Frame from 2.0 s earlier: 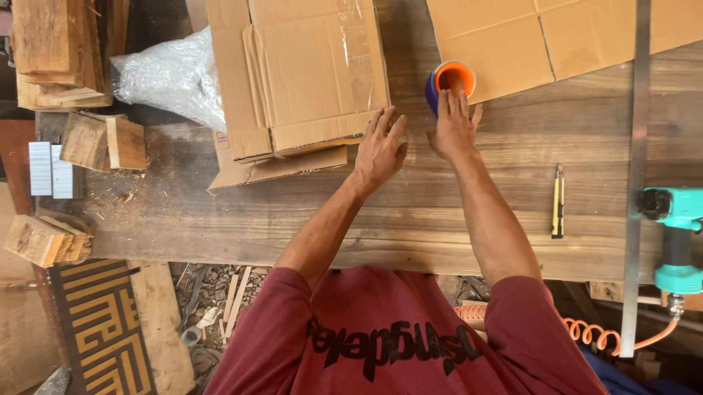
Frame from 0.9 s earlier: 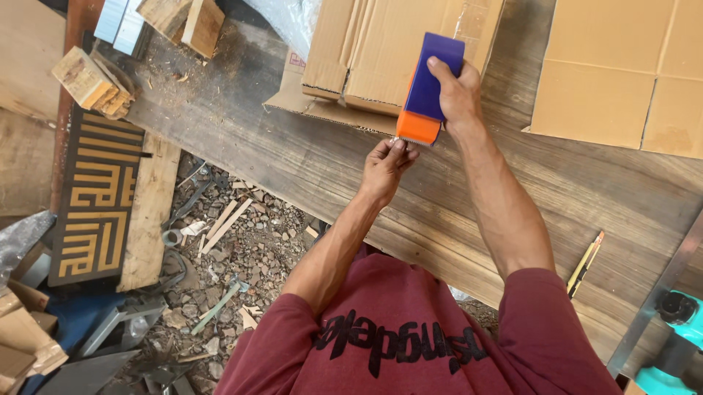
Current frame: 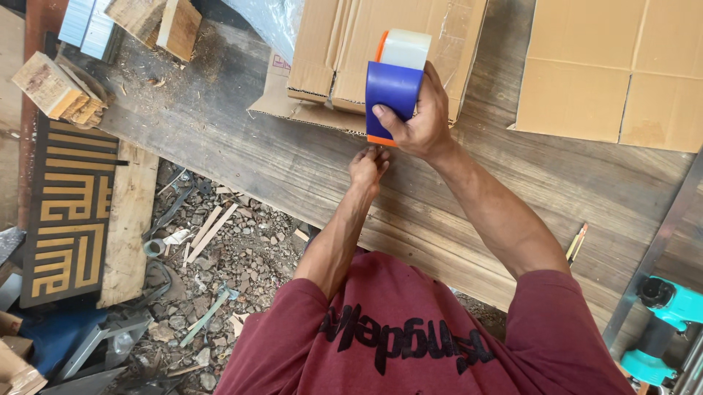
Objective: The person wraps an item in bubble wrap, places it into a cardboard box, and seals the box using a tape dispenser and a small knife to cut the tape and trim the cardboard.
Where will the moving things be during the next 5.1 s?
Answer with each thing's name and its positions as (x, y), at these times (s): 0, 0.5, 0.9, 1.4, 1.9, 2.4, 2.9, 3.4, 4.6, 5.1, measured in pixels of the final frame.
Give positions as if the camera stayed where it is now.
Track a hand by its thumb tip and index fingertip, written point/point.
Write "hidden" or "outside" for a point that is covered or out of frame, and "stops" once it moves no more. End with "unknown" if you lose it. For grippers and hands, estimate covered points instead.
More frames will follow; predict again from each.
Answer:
blue and orange tape dispenser: (395, 88) (409, 44) (413, 18) (411, 2) outside outside outside (414, 36) (405, 75) outside
cardboard box: (368, 49) (369, 41) (378, 36) (382, 36) (389, 40) (393, 32) (397, 37) (383, 66) (382, 107) (386, 113)
bubble-wrapped item: (269, 22) (269, 22) (269, 22) (269, 22) (269, 22) (269, 22) (269, 22) (260, 7) (259, 25) (259, 26)
left hand: (373, 146)/(374, 147) (384, 120)/(384, 119) (386, 111)/(379, 127) (379, 118)/(397, 116) (389, 116)/(384, 73) (392, 93)/(383, 70) (409, 88)/(380, 55) (396, 130)/(375, 66) (399, 46)/(402, 28) (398, 45)/(402, 25)
right hand: (376, 107)/(392, 75) (388, 60)/(410, 23) (388, 34)/(410, 4) (388, 13)/outside outside outside outside (401, 22)/(423, 25) (400, 57)/(413, 50) outside

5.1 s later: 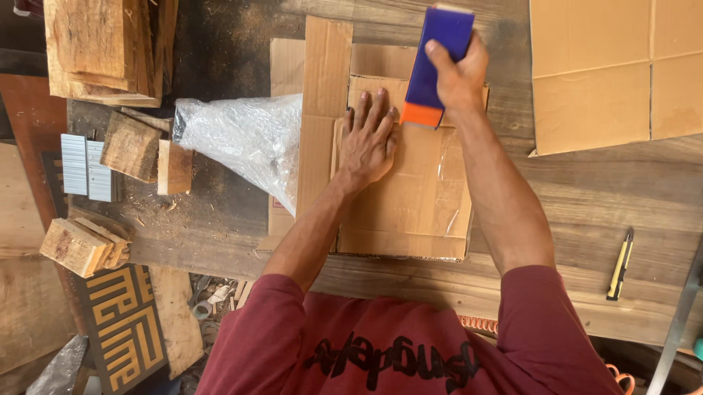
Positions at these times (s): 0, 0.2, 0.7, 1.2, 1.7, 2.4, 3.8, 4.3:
blue and orange tape dispenser: (437, 64) (437, 39) (429, 43) (437, 7) (411, 3) (509, 28) (532, 138) (532, 138)
cardboard box: (390, 159) (387, 155) (391, 156) (385, 153) (388, 152) (388, 160) (384, 164) (368, 127)
bubble-wrapped item: (248, 140) (248, 140) (248, 140) (248, 140) (248, 140) (248, 140) (251, 128) outside
left hand: (396, 131)/(394, 109) (401, 136)/(394, 109) (424, 132)/(387, 96) (425, 126)/(392, 87) (423, 88)/(393, 83) (419, 84)/(412, 94) (408, 262)/(392, 208) (306, 174)/(338, 148)
right hand: (432, 43)/(443, 31) (430, 13)/(443, 3) (421, 17)/(428, 9) outside (386, 17)/outside (474, 23)/outside (417, 146)/(453, 90) (423, 146)/(466, 131)

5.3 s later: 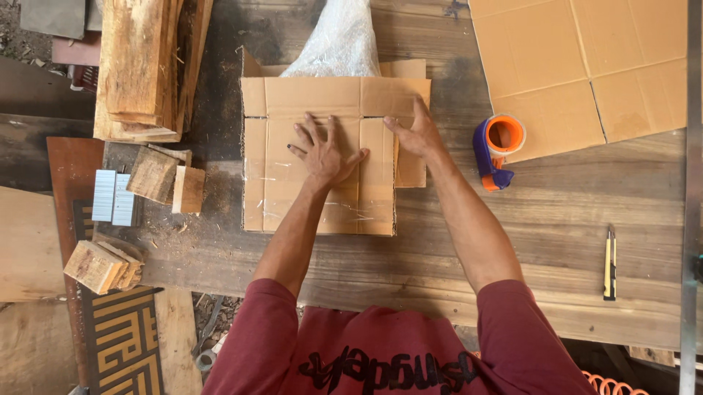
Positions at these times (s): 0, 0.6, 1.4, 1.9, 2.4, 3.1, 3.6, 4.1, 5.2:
bubble-wrapped item: (338, 42) (338, 42) (338, 42) (354, 49) stops
left hand: (367, 153)/(329, 117) (395, 139)/(353, 102) (407, 126)/(374, 91) (415, 145)/(377, 105) (400, 138)/(370, 122) (358, 119)/(355, 119) (355, 117)/(359, 110) (355, 124)/(360, 117) (394, 168)/(372, 127)
right hand: (383, 117)/(414, 97) (379, 121)/(411, 101) (391, 92)/(398, 90) (425, 135)/(409, 117) (399, 146)/(400, 131) (372, 128)/(393, 102) (380, 115)/(398, 98) (373, 113)/(391, 92) (387, 124)/(396, 114)

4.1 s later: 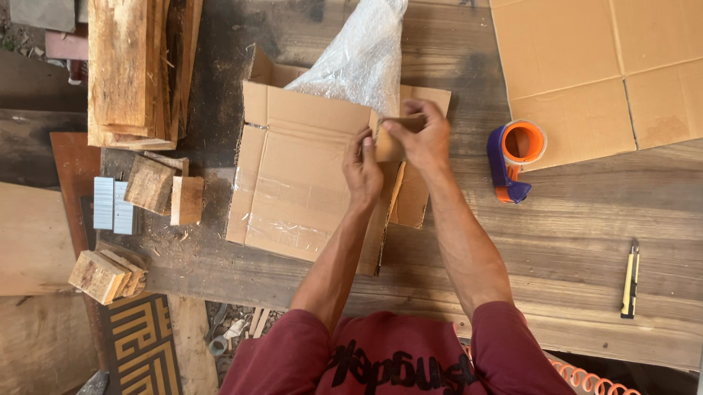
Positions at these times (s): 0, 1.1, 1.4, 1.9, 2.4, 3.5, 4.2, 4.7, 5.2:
cardboard box: (322, 171) (322, 174) (329, 143) (334, 104) (336, 114) (332, 116) (332, 108) stops
bubble-wrapped item: (358, 64) (358, 64) (417, 61) (471, 104) (477, 102) stops
left hand: (362, 140)/(367, 132) (403, 183)/(380, 140) (402, 191)/(400, 143) (368, 187)/(398, 151) (355, 187)/(364, 158) (350, 186)/(361, 171) (365, 183)/(365, 150) (369, 180)/(366, 155) (370, 180)/(364, 156)
right hand: (381, 129)/(401, 105) (397, 137)/(406, 124) (418, 149)/(427, 139) (413, 168)/(422, 166) (393, 220)/(386, 185) (388, 186)/(377, 165) (379, 180)/(373, 159) (376, 183)/(366, 168) (372, 180)/(364, 163)

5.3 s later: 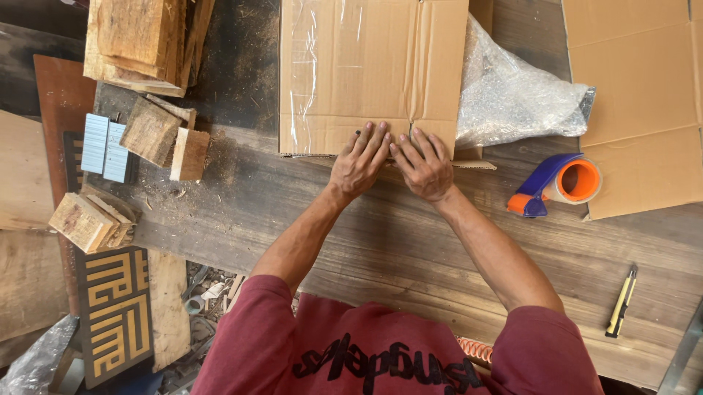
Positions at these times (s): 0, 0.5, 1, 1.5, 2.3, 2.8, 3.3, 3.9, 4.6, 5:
blue and orange tape dispenser: (558, 183) (558, 183) (558, 183) (561, 192) (464, 182) (468, 166) (357, 210) (358, 225) (364, 145) (340, 145)
cardboard box: (371, 75) (373, 81) (378, 84) (375, 106) (375, 106) (375, 106) (375, 106) (375, 106) (373, 94) (372, 95)
left hand: (392, 163)/(391, 136) (394, 161)/(393, 136) (408, 183)/(417, 145) (510, 212)/(511, 192) (423, 212)/(424, 211) (396, 246)/(396, 245) (359, 190)/(358, 186) (366, 181)/(366, 176) (367, 168)/(367, 166) (358, 178)/(357, 175)
right hand: (395, 162)/(390, 143) (399, 157)/(391, 142) (429, 169)/(448, 140) (532, 195)/(557, 186) (451, 166)/(466, 160) (457, 150)/(477, 132) (345, 223)/(363, 194) (350, 253)/(371, 223) (355, 163)/(372, 134) (337, 159)/(354, 130)

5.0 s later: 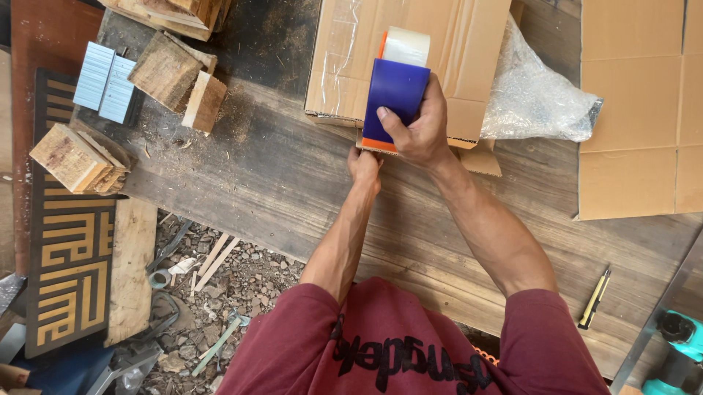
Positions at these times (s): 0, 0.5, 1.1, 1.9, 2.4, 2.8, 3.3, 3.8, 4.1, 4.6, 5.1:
blue and orange tape dispenser: (397, 90) (407, 58) (415, 45) (418, 37) (409, 33) (415, 32) (412, 108) (418, 147) (416, 160) (404, 139) (408, 136)
cardboard box: (406, 64) (415, 38) (418, 32) (414, 46) (413, 42) (412, 45) (411, 96) (415, 137) stops
bubble-wrapped item: (536, 97) (536, 97) (536, 97) (550, 76) (552, 73) (543, 173) stops
left hand: (368, 153)/(368, 149) (368, 134)/(362, 133) (381, 122)/(360, 83) (395, 139)/(380, 119) (399, 135)/(377, 118) (407, 151)/(381, 91) (400, 186)/(379, 138) (388, 214)/(377, 172) (377, 199)/(378, 174) (380, 192)/(371, 174) (408, 205)/(376, 131)
right hand: (385, 108)/(405, 81) (389, 70)/(410, 38) (394, 56)/(415, 21) (403, 27)/(418, 9) (395, 17)/(414, 16) (398, 24)/(415, 17) (393, 96)/(409, 79) (400, 122)/(418, 121) (402, 135)/(417, 117) (387, 112)/(406, 113) (391, 111)/(409, 114)

